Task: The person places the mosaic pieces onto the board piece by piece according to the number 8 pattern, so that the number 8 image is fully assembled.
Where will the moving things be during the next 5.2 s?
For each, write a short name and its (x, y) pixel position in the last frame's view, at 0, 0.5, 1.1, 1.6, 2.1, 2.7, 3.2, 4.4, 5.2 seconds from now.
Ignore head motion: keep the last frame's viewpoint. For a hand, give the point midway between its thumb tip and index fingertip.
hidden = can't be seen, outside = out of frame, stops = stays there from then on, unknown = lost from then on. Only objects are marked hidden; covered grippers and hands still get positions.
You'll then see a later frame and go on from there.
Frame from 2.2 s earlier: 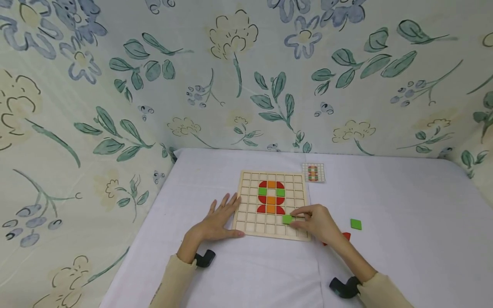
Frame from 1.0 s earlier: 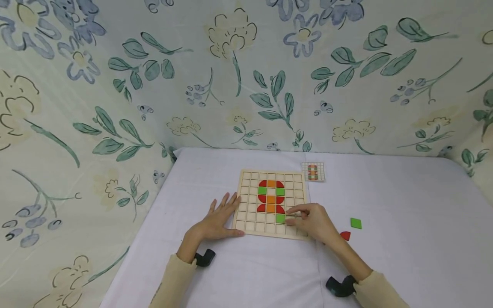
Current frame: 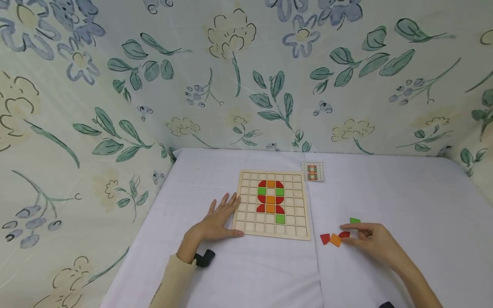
red quarter-circle tile: (344, 234) (344, 231) (342, 225) (342, 225) (342, 226) (341, 227) (333, 222) (287, 226) (287, 227)
right hand: (348, 237) (349, 236) (345, 228) (345, 228) (346, 229) (345, 229) (336, 225) (289, 228) (291, 229)

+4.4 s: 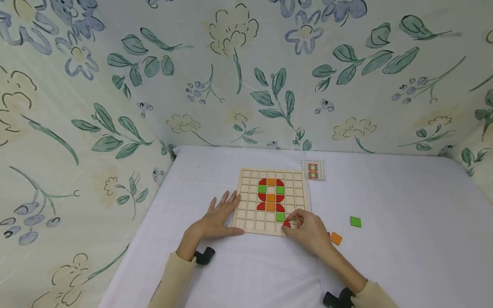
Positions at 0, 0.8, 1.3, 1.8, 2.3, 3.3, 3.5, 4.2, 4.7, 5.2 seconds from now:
orange square tile: (336, 239) hidden hidden hidden hidden (335, 234) (334, 231) (311, 226) (283, 223) (273, 223)
right hand: (289, 227) (291, 228) (288, 229) (285, 229) (291, 227) (341, 239) (341, 235) (318, 228) (289, 226) (278, 226)

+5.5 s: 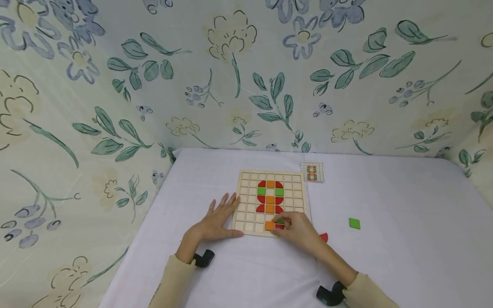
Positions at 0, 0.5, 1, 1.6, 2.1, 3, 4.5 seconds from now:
right hand: (275, 229) (275, 230) (276, 230) (276, 231) (275, 231) (349, 225) (360, 224)

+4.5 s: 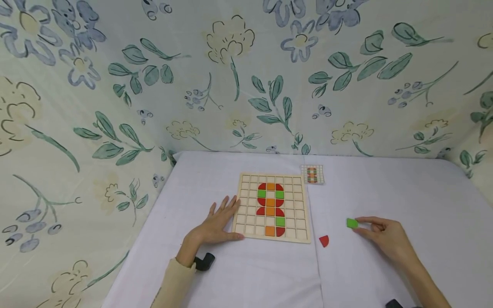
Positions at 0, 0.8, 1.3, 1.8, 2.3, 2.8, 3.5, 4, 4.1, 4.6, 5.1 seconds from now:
green square tile: (352, 223) (306, 217) (278, 220) (265, 220) (263, 220) stops
right hand: (361, 225) (313, 221) (283, 223) (271, 222) (270, 222) (267, 221) (318, 229) (327, 242) (327, 242) (329, 243) (332, 243)

